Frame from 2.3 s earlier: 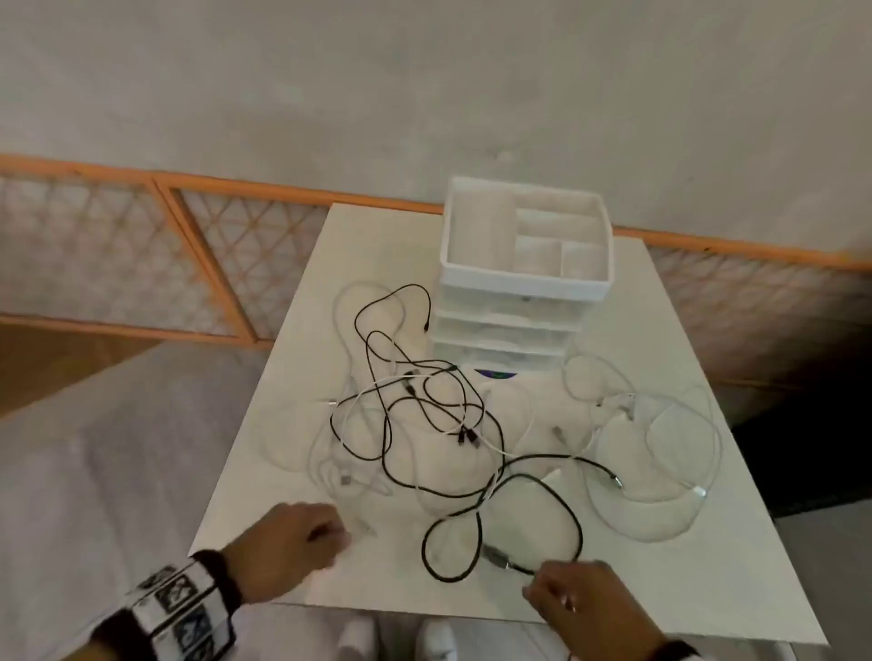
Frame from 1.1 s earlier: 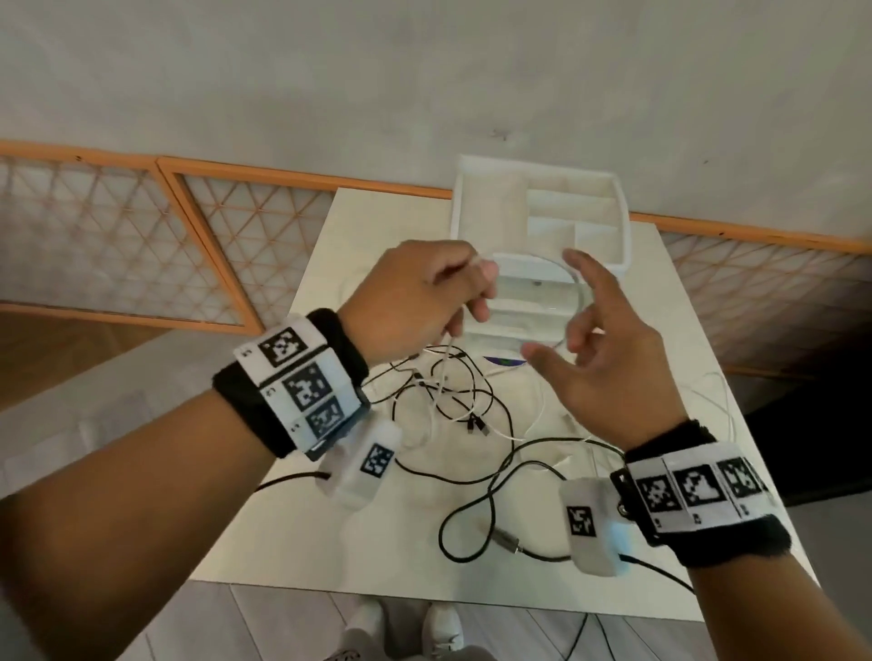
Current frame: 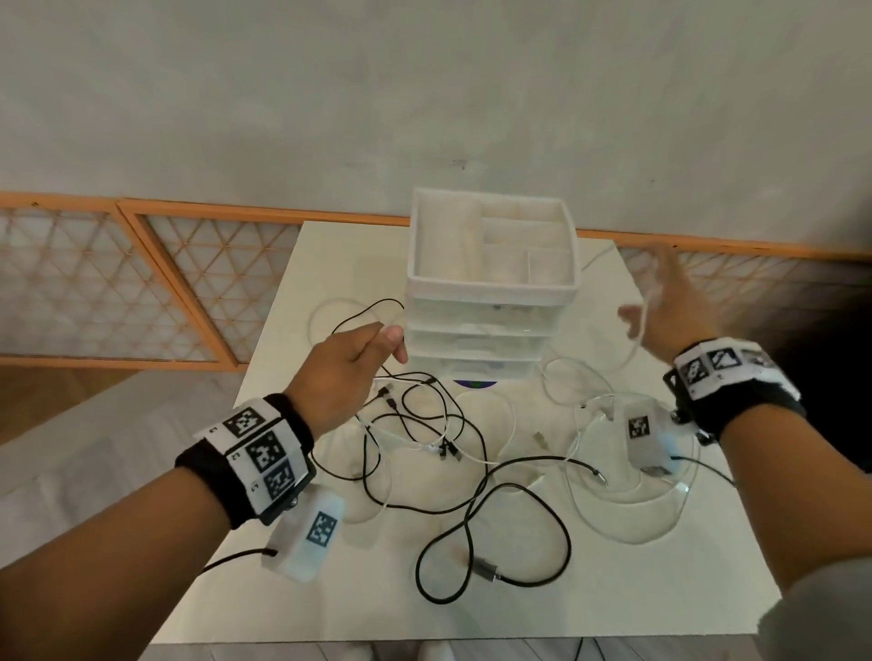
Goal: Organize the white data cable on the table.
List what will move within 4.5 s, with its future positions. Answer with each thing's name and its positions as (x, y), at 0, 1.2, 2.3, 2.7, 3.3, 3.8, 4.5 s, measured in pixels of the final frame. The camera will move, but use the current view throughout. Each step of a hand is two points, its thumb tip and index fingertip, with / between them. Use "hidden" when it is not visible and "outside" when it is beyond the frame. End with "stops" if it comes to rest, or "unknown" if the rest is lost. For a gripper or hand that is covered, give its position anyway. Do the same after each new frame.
thick black data cable: (488, 515) (468, 532) (461, 326) (499, 291) (512, 339) (493, 368) (566, 303)
white data cable: (599, 371) (493, 401) (457, 402) (489, 383) (492, 389) (495, 395) (538, 316)
left hand: (395, 325)/(401, 362) (326, 395)/(339, 417) (316, 401)/(314, 435) (365, 354)/(366, 386) (461, 349)/(464, 384) (414, 340)/(412, 376) (435, 397)/(424, 423)
right hand: (625, 307)/(637, 258) (465, 555)/(449, 541) (626, 214)/(591, 242) (652, 280)/(634, 248) (516, 342)/(529, 362) (465, 431)/(474, 419) (643, 218)/(648, 215)

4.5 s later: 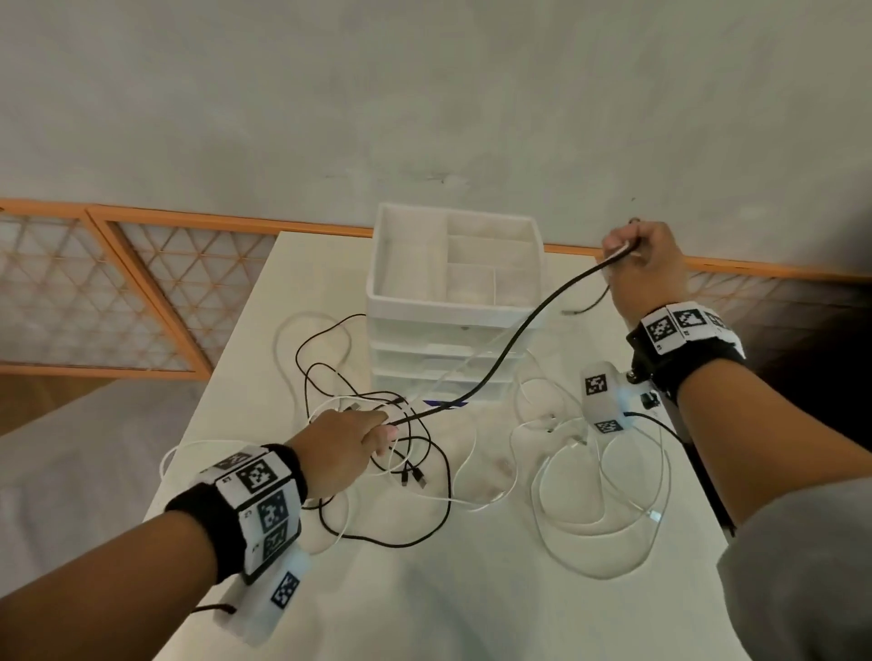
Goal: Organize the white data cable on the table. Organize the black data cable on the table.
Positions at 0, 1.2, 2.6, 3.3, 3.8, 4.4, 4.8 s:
thick black data cable: (522, 330) (501, 411) (467, 407) (404, 410) (451, 429) (435, 426) (471, 430)
white data cable: (497, 341) hidden (443, 365) (452, 404) (457, 427) hidden hidden
black data cable: (402, 515) (402, 515) (402, 515) (402, 515) (402, 515) (415, 390) (498, 297)
left hand: (389, 424)/(375, 453) (364, 424)/(340, 460) (349, 369)/(338, 403) (388, 390)/(345, 426) (286, 472)/(279, 493) (365, 414)/(361, 449) (336, 404)/(335, 434)
right hand: (609, 240)/(615, 238) (413, 510)/(407, 486) (495, 393)/(488, 347) (373, 410)/(381, 413) (488, 465)/(497, 401) (417, 366)/(419, 373) (609, 244)/(607, 251)

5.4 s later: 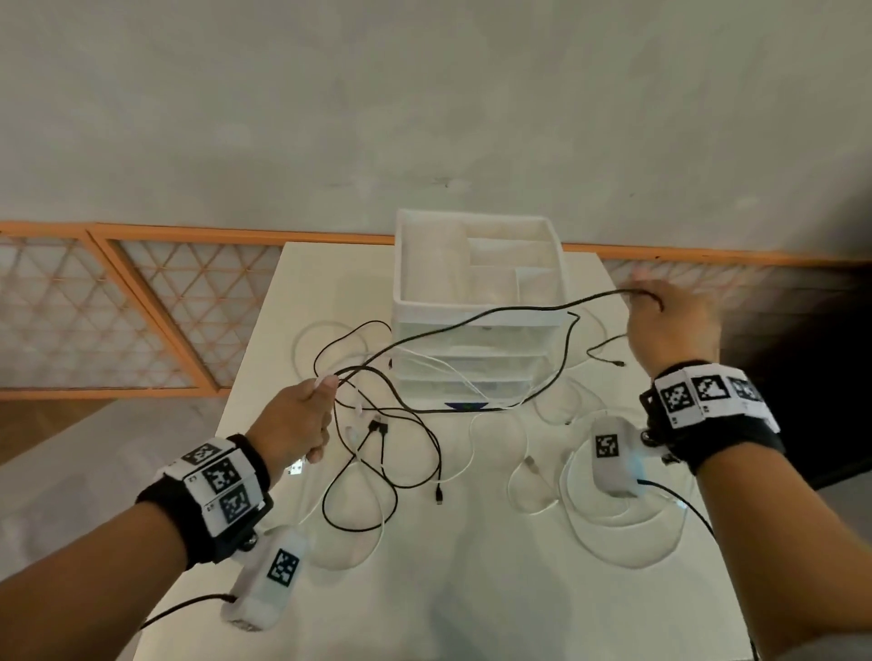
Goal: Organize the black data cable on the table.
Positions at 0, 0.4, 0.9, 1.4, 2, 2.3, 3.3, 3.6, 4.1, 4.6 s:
thick black data cable: (497, 408) (511, 423) (450, 387) (470, 419) hidden hidden hidden hidden hidden hidden
bundle of black and white cables: hidden hidden hidden hidden (441, 403) (414, 376) (462, 396) (460, 394) (463, 431) (432, 427)
black data cable: (497, 311) (538, 306) (461, 377) (455, 409) hidden hidden hidden hidden hidden hidden
black data cable: (337, 348) (337, 348) (337, 348) (337, 348) (373, 412) (429, 412) (490, 334) (460, 382) hidden hidden
left hand: (335, 381)/(328, 401) (386, 398)/(396, 417) (424, 365)/(433, 399) (344, 483)/(331, 509) (346, 435)/(336, 462) (368, 391)/(376, 412) (350, 348)/(338, 396) (364, 357)/(378, 395) (374, 457)/(375, 483) (356, 466)/(339, 483)
right hand: (642, 277)/(626, 282) (681, 236)/(655, 242) (454, 397)/(452, 347) (514, 423)/(528, 371) (441, 436)/(432, 437) (447, 401)/(436, 400) (611, 307)/(600, 300) (584, 371)/(577, 325) (546, 397)/(538, 395) (394, 540)/(364, 508)

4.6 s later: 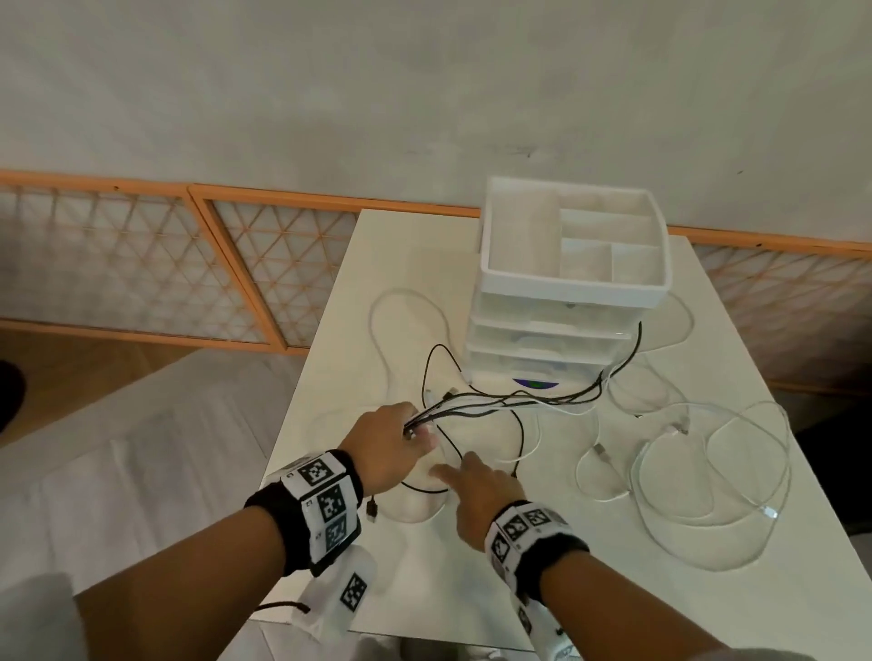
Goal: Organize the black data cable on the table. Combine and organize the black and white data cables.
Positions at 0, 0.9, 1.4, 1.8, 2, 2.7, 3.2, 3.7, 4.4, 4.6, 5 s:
bundle of black and white cables: (511, 399) (534, 366) (533, 368) (534, 371) (536, 358) (513, 336) (506, 364) (545, 391) (527, 391) (502, 368) (539, 356)
thin black data cable: (450, 429) (450, 429) (450, 429) (450, 429) (450, 429) (450, 429) (450, 429) (450, 429) (519, 416) (540, 362) (647, 312)
white data cable: (386, 348) (573, 360) (620, 280) (670, 229) (654, 231) (500, 376) hidden hidden hidden hidden hidden
left hand: (433, 429)/(417, 442) (461, 344)/(458, 378) (440, 350)/(444, 377) (430, 357)/(438, 380) (438, 339)/(446, 364) (501, 347)/(502, 368) (513, 363)/(516, 394) (437, 429)/(430, 446) (452, 405)/(456, 430) (469, 377)/(469, 408) (474, 341)/(471, 377)
right hand: (460, 504)/(432, 470) (613, 376)/(620, 319) (718, 235)/(692, 257) (828, 123)/(792, 129) (791, 175)/(778, 161) (516, 370)/(524, 363) (503, 404)/(488, 362) (608, 391)/(624, 343) (491, 466)/(484, 464) (546, 358)/(545, 362) (657, 304)/(669, 305)

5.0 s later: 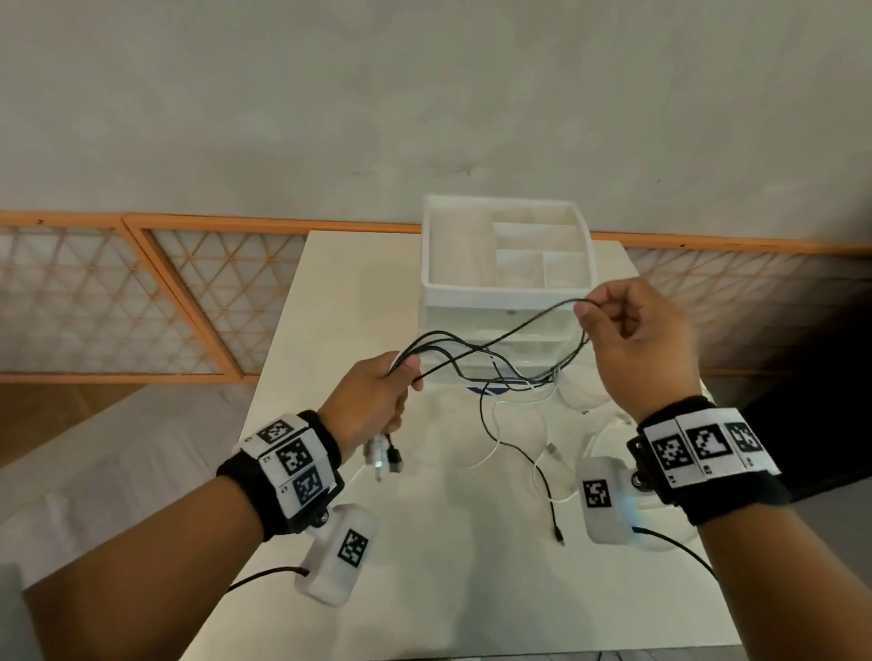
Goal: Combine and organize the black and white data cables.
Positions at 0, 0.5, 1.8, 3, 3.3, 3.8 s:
bundle of black and white cables: (480, 363) (491, 383) (509, 383) (476, 415) (413, 406) (494, 382)
thin black data cable: (545, 313) (570, 296) (556, 324) hidden hidden hidden
white data cable: (463, 465) (463, 465) (463, 465) (463, 465) (424, 420) (540, 344)
left hand: (417, 353)/(416, 388) (411, 343)/(368, 375) (415, 362)/(425, 388) (386, 443)/(374, 454) (394, 419)/(382, 437) (422, 360)/(395, 393)
right hand: (579, 305)/(588, 306) (642, 285)/(628, 298) (612, 332)/(598, 286) (418, 512)/(396, 484) (417, 416)/(421, 418) (596, 303)/(602, 327)

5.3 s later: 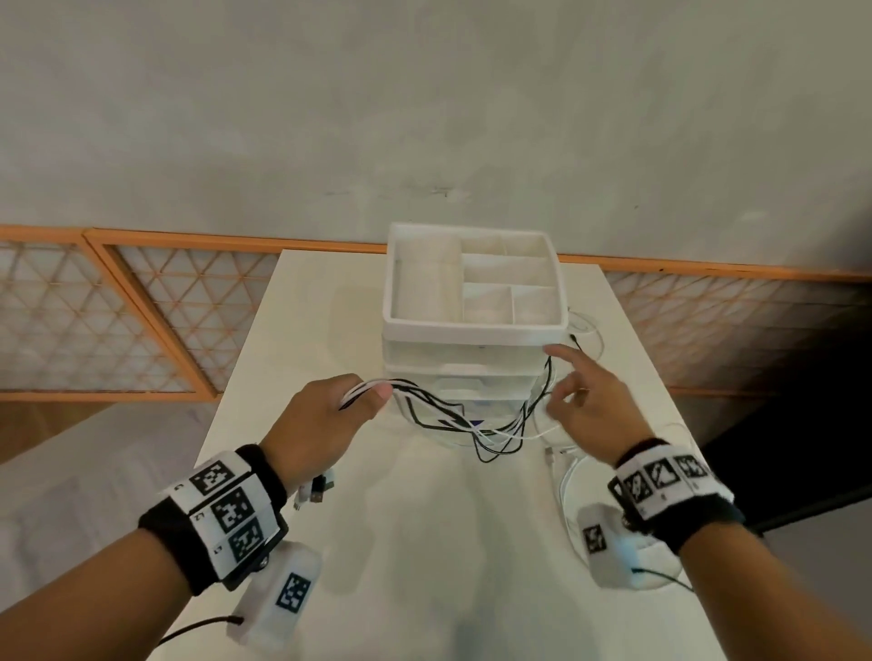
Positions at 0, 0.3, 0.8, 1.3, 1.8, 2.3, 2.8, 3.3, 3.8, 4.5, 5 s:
bundle of black and white cables: (461, 416) (483, 434) (480, 435) (456, 428) (418, 393) (433, 372) (436, 376) (419, 422) (477, 437) (445, 438) (451, 412)
long white data cable: (599, 497) (599, 497) (599, 497) (558, 518) (493, 481) (436, 448) (509, 437) (509, 349) (578, 346) (523, 281) (509, 452)
left hand: (387, 377)/(357, 418) (450, 418)/(457, 464) (396, 443)/(382, 475) (369, 429)/(359, 461) (360, 385)/(359, 406) (348, 341)/(344, 366) (338, 311)/(326, 340) (296, 340)/(290, 378) (454, 372)/(458, 407) (331, 393)/(331, 417) (385, 337)/(392, 364)
right hand: (548, 400)/(542, 345) (478, 440)/(479, 441) (558, 532)/(578, 507) (451, 507)/(435, 490) (466, 401)/(456, 407) (442, 450)/(433, 463) (534, 443)/(526, 450) (626, 284)/(609, 295) (579, 226)/(547, 207) (614, 178)/(613, 182) (534, 392)/(536, 339)

